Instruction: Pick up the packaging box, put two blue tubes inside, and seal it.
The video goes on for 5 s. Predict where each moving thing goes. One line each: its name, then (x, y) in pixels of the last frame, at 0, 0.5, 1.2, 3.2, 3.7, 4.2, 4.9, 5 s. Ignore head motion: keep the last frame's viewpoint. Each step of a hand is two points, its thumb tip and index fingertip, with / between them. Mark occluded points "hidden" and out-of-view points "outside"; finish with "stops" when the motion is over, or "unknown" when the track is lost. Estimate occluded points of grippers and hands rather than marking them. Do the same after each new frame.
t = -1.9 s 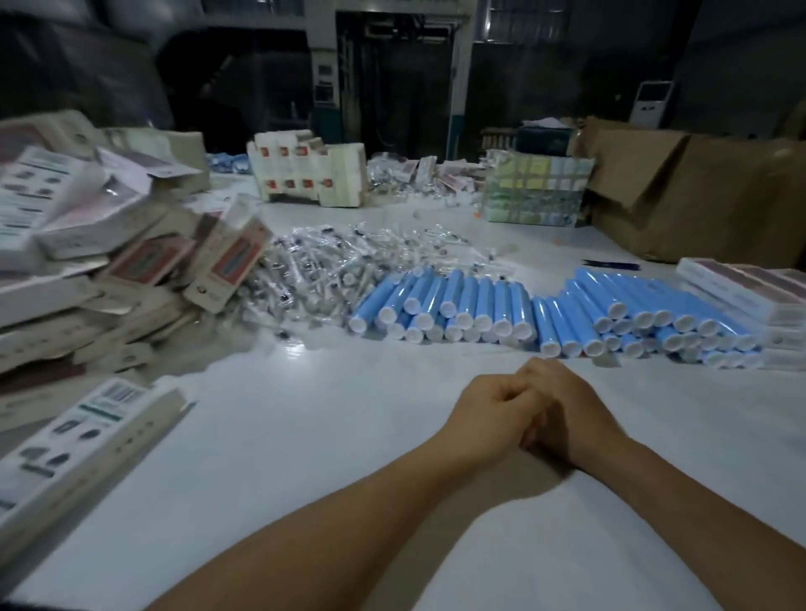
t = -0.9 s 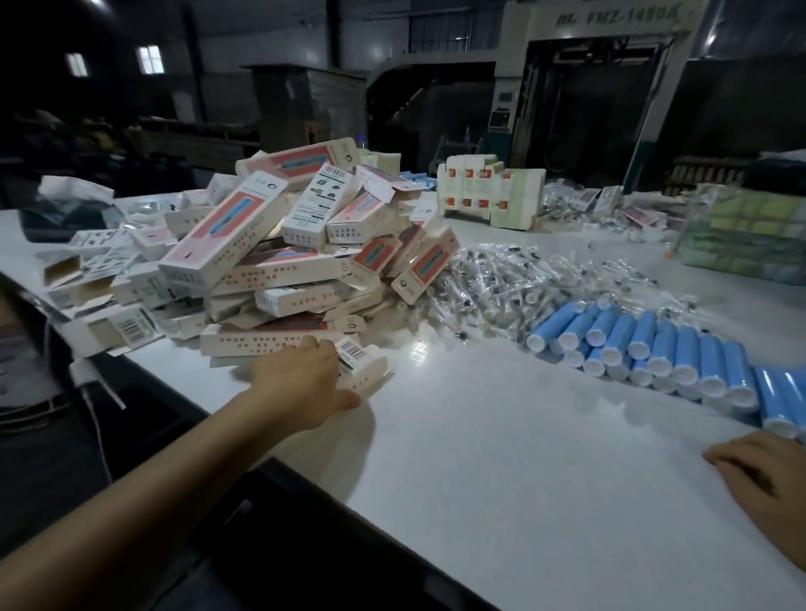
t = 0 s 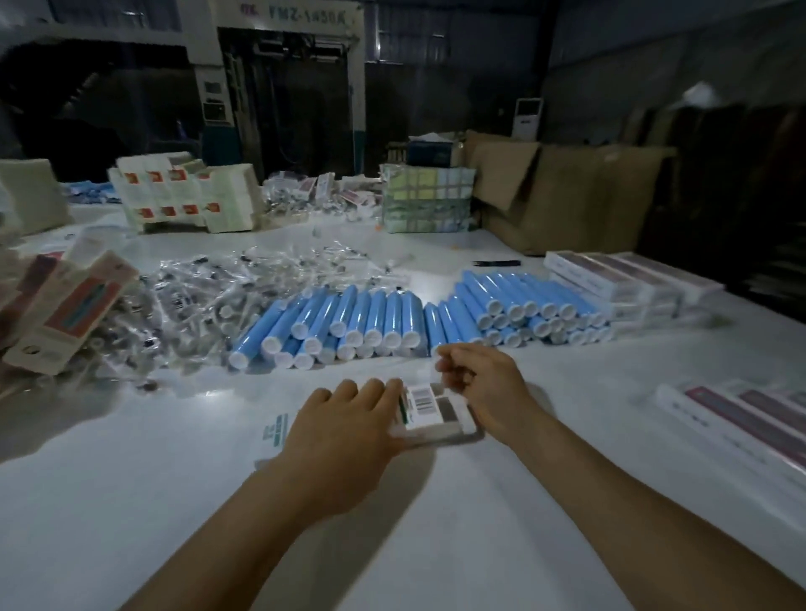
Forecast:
white and pink packaging box: (371, 423) (377, 440) (372, 440) hidden hidden hidden (369, 415) (375, 418)
blue tube with white cap: hidden (462, 324) (456, 340) hidden hidden hidden hidden hidden
left hand: (410, 427)/(406, 363) (425, 440)/(420, 376) (421, 444)/(423, 378) unknown
right hand: (450, 355)/(436, 354) (465, 290)/(462, 302) (443, 314)/(453, 313) unknown

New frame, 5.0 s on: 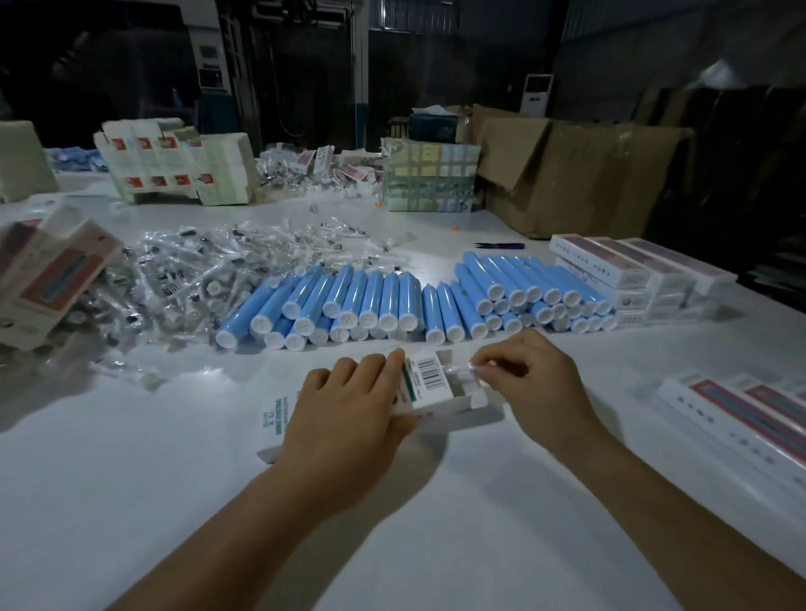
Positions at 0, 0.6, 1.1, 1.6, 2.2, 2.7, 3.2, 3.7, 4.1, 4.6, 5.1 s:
white and pink packaging box: (368, 403) (370, 397) (366, 394) (374, 402) (375, 406) (373, 399) (385, 402) stops
left hand: (417, 400)/(402, 330) (414, 391)/(395, 322) (415, 387)/(393, 321) (428, 399)/(407, 331) (429, 414)/(409, 348) (427, 394)/(403, 321) (443, 411)/(421, 338) (418, 443)/(408, 366) (427, 425)/(406, 354) stops
right hand: (474, 367)/(468, 360) (487, 357)/(478, 347) (462, 378)/(450, 358) (448, 376)/(468, 330) (451, 378)/(445, 383) (502, 335)/(508, 318) (444, 380)/(440, 357) (456, 367)/(440, 346) (462, 368)/(445, 344) (471, 364)/(451, 347) (470, 366)/(450, 341)

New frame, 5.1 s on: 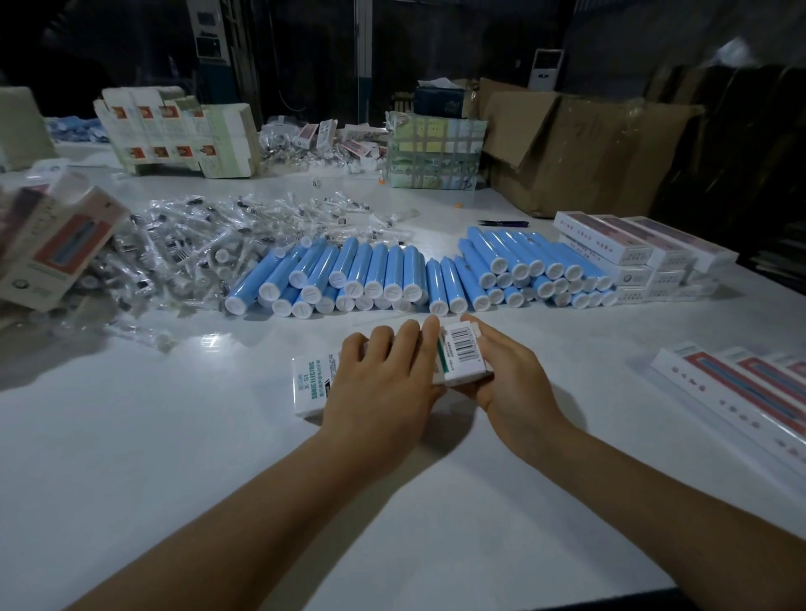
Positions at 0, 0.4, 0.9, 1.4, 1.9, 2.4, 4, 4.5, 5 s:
white and pink packaging box: (393, 367) (391, 364) (394, 368) (390, 365) (387, 366) (383, 371) (384, 340) outside outside
left hand: (430, 392)/(414, 323) (431, 382)/(408, 313) (428, 391)/(416, 323) (440, 378)/(414, 307) (434, 385)/(417, 310) (422, 391)/(405, 314) (348, 294)/(382, 306) unknown
right hand: (474, 334)/(454, 310) (482, 325)/(447, 323) (475, 339)/(453, 318) (460, 338)/(452, 312) (462, 339)/(452, 309) (466, 339)/(446, 329) (404, 381)/(402, 316) outside (771, 314)/(746, 300)

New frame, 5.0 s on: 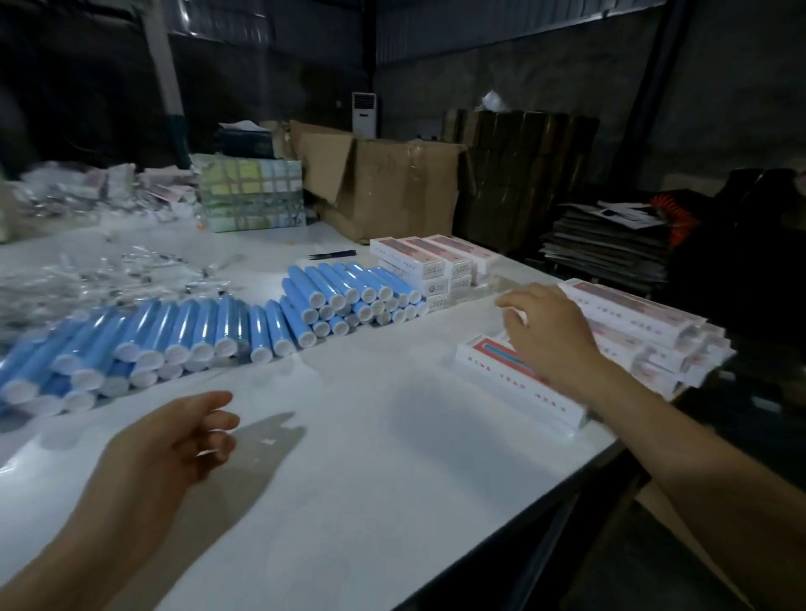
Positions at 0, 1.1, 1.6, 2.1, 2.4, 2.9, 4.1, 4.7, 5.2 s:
white and pink packaging box: hidden outside outside outside outside (162, 417) (156, 452) (148, 451) (167, 444)
blue tube with white cap: hidden hidden hidden hidden hidden (298, 287) (298, 287) (300, 289) (337, 340)

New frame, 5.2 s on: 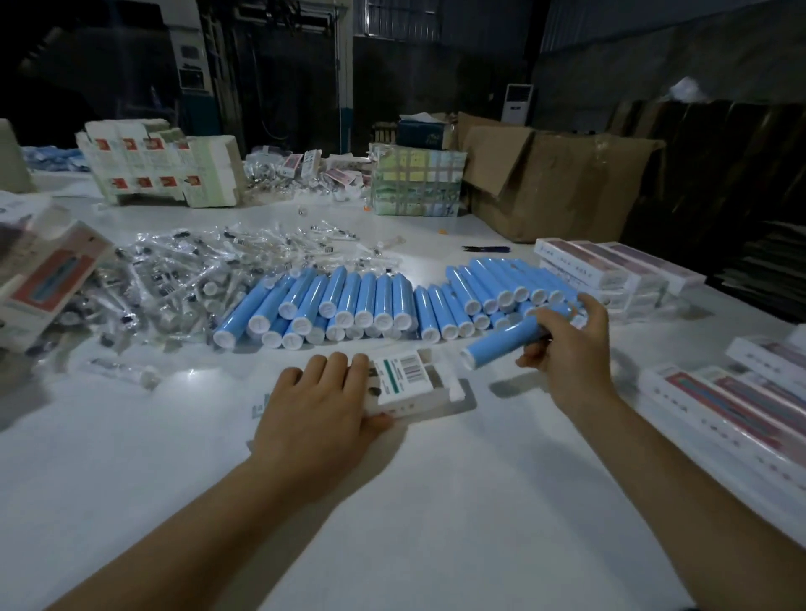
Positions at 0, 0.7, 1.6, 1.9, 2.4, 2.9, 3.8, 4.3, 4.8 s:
plastic-wrapped brush head: (123, 372) (123, 372) (122, 369) (150, 346) (466, 359) (445, 366) hidden hidden hidden
right hand: (536, 312)/(572, 285) (485, 335)/(461, 359) (122, 384)/(157, 367) (151, 346)/(157, 350) (494, 362)/(486, 358) (457, 366)/(445, 350) (444, 386)/(438, 353) (428, 378)/(438, 336) (430, 370)/(416, 366)

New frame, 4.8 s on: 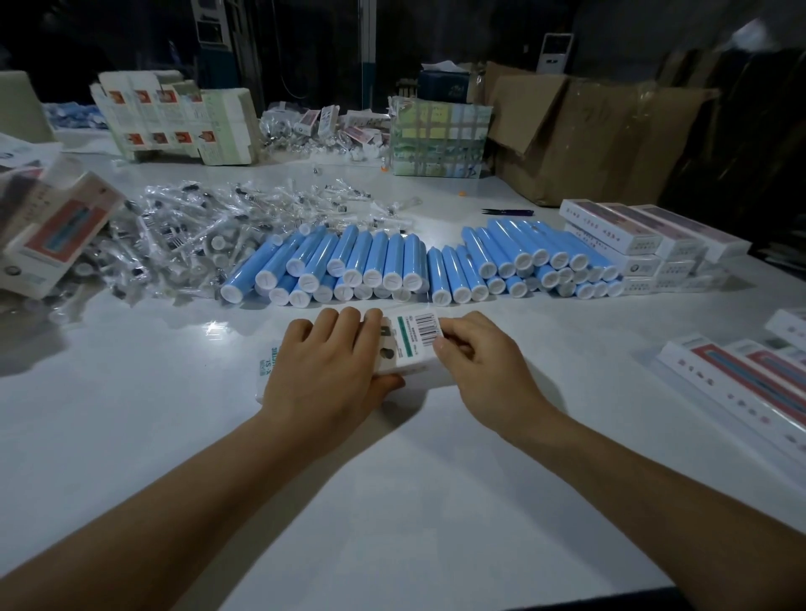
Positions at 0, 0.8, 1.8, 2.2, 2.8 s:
white and pink packaging box: (360, 354) (376, 352) (381, 356) (379, 356) (364, 353)
left hand: (389, 383)/(358, 322) (422, 370)/(378, 325) (408, 390)/(379, 322) (407, 387)/(376, 323) (398, 378)/(364, 320)
right hand: (436, 331)/(422, 327) (442, 323)/(448, 287) (468, 321)/(452, 295) (458, 322)/(450, 289) (445, 325)/(441, 295)

